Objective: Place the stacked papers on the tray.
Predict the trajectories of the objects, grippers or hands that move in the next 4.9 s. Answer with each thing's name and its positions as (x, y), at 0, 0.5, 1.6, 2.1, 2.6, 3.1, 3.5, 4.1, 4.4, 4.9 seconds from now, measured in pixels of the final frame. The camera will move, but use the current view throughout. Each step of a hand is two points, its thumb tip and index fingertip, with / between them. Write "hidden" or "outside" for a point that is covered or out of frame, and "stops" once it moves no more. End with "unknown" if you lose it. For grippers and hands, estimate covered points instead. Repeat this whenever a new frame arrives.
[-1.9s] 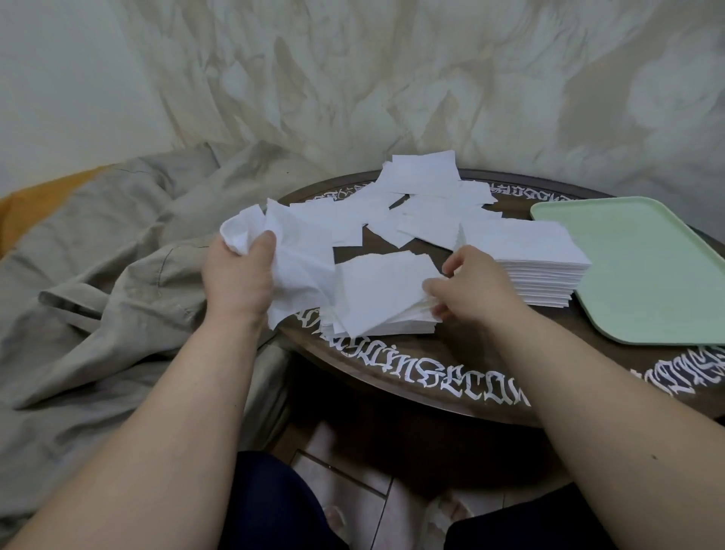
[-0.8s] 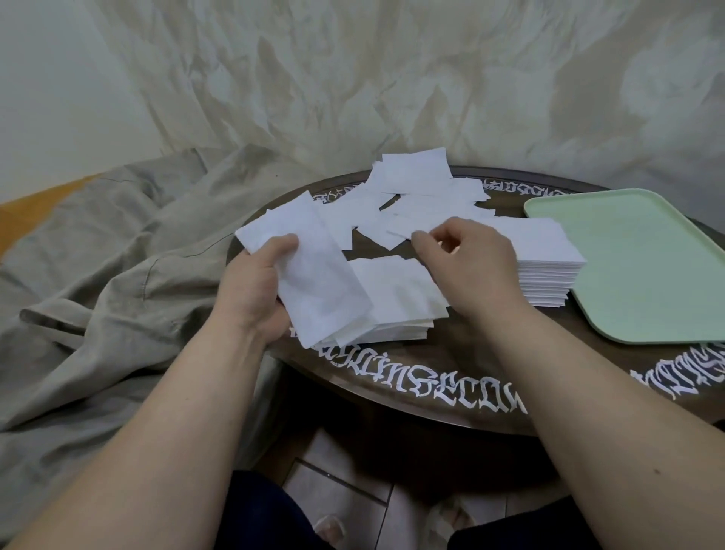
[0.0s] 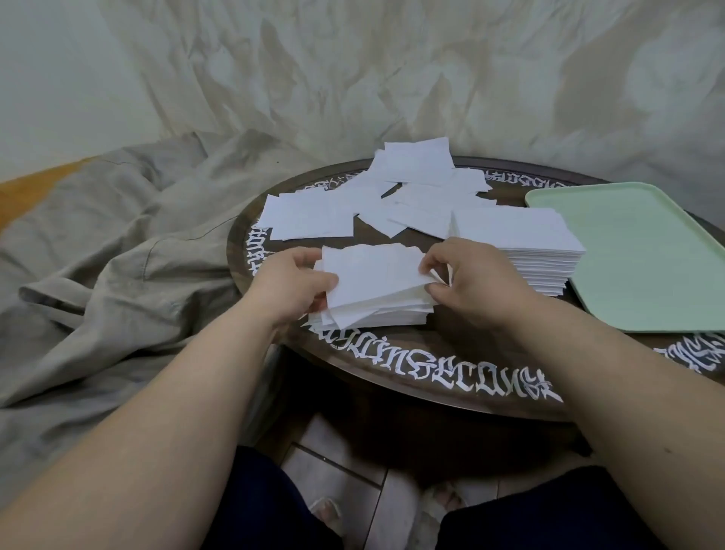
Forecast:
short stack of white napkins: (372, 297) (372, 297) (377, 287) (385, 286) (383, 284) (382, 286) (381, 285) (378, 285) stops
white paper napkin: (376, 273) (383, 273) (381, 276) (388, 272) (389, 258) hidden hidden hidden hidden hidden
left hand: (336, 279)/(334, 262) (336, 278)/(340, 259) (338, 286)/(330, 259) (373, 314)/(362, 295) (341, 262)/(339, 263) (342, 304)/(344, 301) (359, 335)/(347, 311) (341, 312)/(340, 311) (334, 293)/(333, 293) (327, 270)/(334, 271)
right hand: (426, 277)/(419, 267) (435, 282)/(432, 269) (430, 309)/(427, 295) (439, 273)/(433, 274) (444, 245)/(437, 248) (441, 264)/(431, 267) (439, 258)/(432, 265) (429, 260)/(423, 263) (428, 264)/(422, 266) (422, 247)/(417, 245)

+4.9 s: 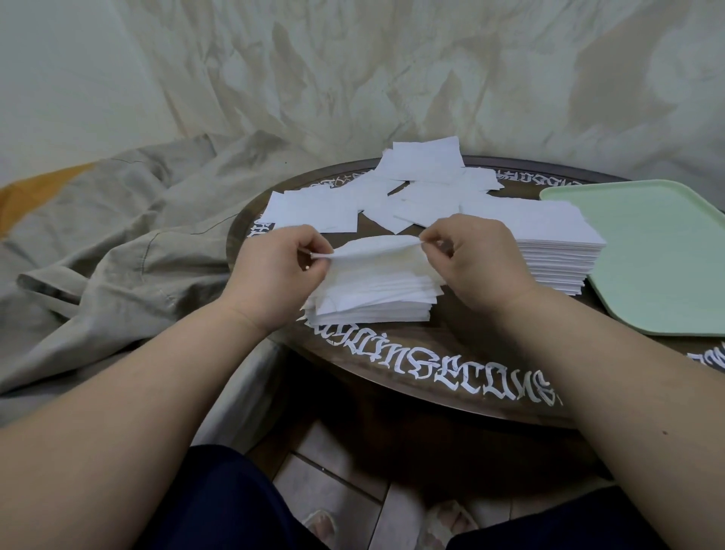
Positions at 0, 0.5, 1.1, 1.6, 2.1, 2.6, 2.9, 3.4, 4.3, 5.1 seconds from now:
short stack of white napkins: (375, 278) (371, 279) (373, 280) (373, 280) (370, 276) (364, 282) stops
left hand: (324, 259)/(330, 258) (322, 281)/(324, 279) (333, 305)/(329, 285) (328, 281)/(327, 280) (313, 251)/(312, 247) (313, 300)/(309, 284) (315, 308)/(311, 285) (310, 304)/(308, 288) (304, 291)/(305, 274) (310, 276)/(302, 275)
right hand: (426, 237)/(420, 236) (420, 255)/(415, 254) (422, 264)/(418, 264) (414, 275)/(417, 267) (422, 236)/(417, 232) (411, 272)/(407, 269) (412, 272)/(410, 270) (413, 271)/(410, 271) (406, 274)/(399, 272) (401, 271)/(400, 252)

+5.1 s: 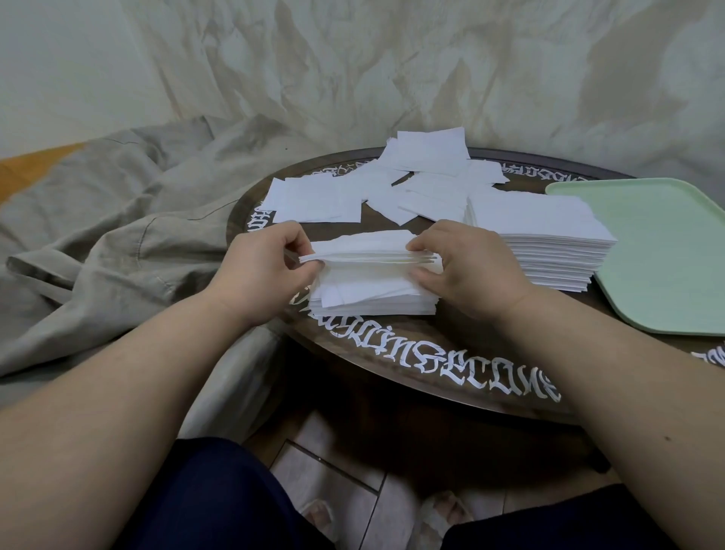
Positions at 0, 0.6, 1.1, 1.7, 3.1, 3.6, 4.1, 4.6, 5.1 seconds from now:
short stack of white napkins: (369, 272) (387, 274) (392, 274) (390, 273) (380, 276) (382, 275) (379, 274) (377, 274) (373, 274)
left hand: (315, 266)/(307, 264) (334, 271)/(338, 264) (335, 288)/(343, 282) (332, 285)/(340, 283) (327, 279)/(330, 269) (338, 305)/(334, 283) (328, 252)/(333, 251) (326, 277)/(332, 270) (318, 282)/(324, 278)
right hand: (409, 264)/(407, 244) (454, 254)/(445, 251) (459, 264)/(452, 263) (456, 267)/(447, 263) (437, 256)/(432, 251) (432, 270)/(429, 269) (434, 263)/(430, 251) (434, 278)/(432, 273) (416, 289)/(423, 272)

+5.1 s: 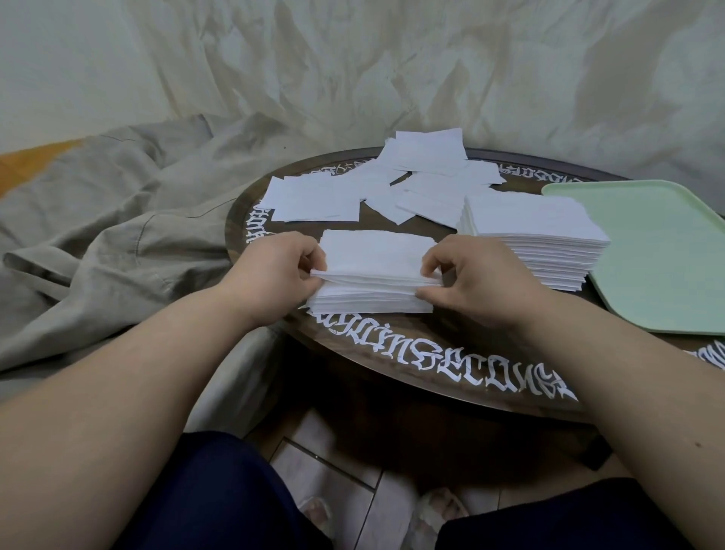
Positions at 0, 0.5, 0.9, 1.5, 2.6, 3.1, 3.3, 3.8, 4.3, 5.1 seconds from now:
left hand: (317, 280)/(323, 276) (337, 284)/(326, 268) (317, 262)/(319, 253) (331, 298)/(309, 277) (344, 282)/(338, 279) (344, 289)/(347, 264) (341, 291)/(347, 263) (345, 291)/(342, 268) (320, 281)/(323, 270) (333, 302)/(320, 277)
right hand: (413, 287)/(421, 271) (422, 258)/(421, 256) (431, 248)/(429, 242) (412, 284)/(443, 277) (403, 277)/(412, 276) (400, 270)/(408, 270) (397, 278)/(408, 269) (398, 272)/(405, 268) (422, 276)/(418, 266) (415, 292)/(454, 285)

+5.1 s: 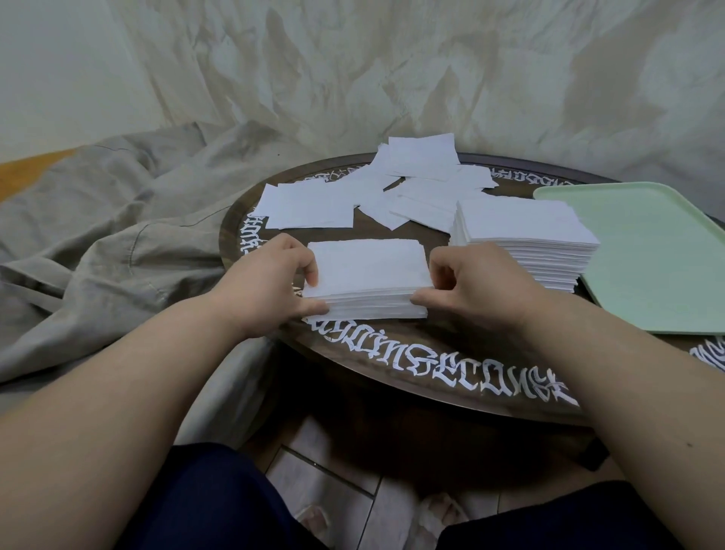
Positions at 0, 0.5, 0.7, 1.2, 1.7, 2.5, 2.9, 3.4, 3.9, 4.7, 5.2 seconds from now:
left hand: (328, 310)/(314, 285) (331, 305)/(315, 282) (327, 301)/(312, 282) (330, 294)/(320, 261) (329, 300)/(311, 285) (330, 265)/(333, 232) (345, 283)/(348, 250) (333, 257)/(323, 222) (316, 209)/(313, 182) (330, 220)/(323, 201) (323, 163)/(323, 201)
right hand: (409, 298)/(448, 290) (407, 290)/(433, 286) (406, 288)/(423, 284) (403, 298)/(415, 280) (400, 293)/(412, 288) (400, 274)/(393, 242) (387, 290)/(392, 252) (387, 262)/(393, 220) (361, 219)/(380, 182) (386, 218)/(406, 202) (359, 202)/(351, 205)

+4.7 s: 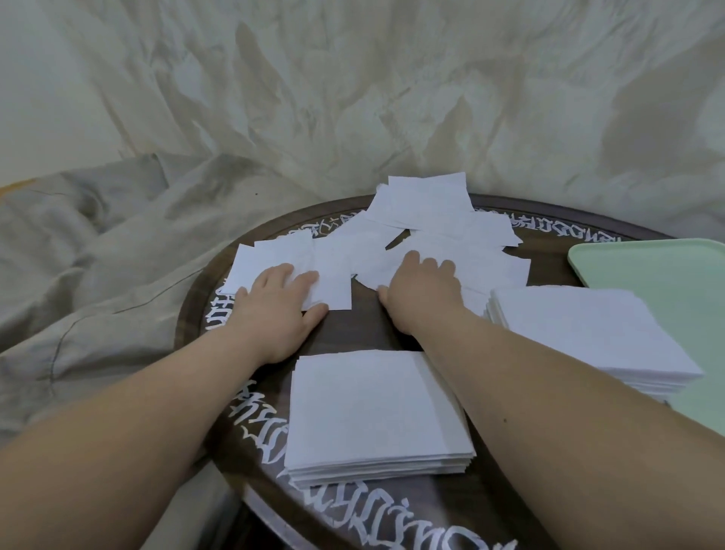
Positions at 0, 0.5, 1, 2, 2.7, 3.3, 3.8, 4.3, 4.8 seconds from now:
bunch of loose white napkins: (323, 272) (325, 272) (334, 272) (345, 357) (340, 394) (203, 316) (268, 321) (338, 385) (282, 388)
white paper napkin: hidden hidden hidden hidden (354, 368) (377, 392) (379, 404) hidden hidden
white paper napkin: hidden hidden hidden hidden hidden hidden hidden (375, 413) (390, 376)
left hand: (322, 299)/(312, 268) (312, 235)/(313, 280) (306, 275)/(310, 272) (301, 394)/(307, 366) (301, 442)/(311, 395) (164, 371)/(162, 354) (216, 364)/(214, 343) (297, 403)/(313, 370) (279, 398)/(295, 373)
right hand: (392, 289)/(416, 266) (359, 281)/(349, 286) (358, 276)/(363, 236) (428, 383)/(463, 298) (461, 356)/(450, 409) (449, 405)/(456, 423) (449, 420)/(458, 436) (448, 368)/(449, 358) (461, 385)/(477, 394)

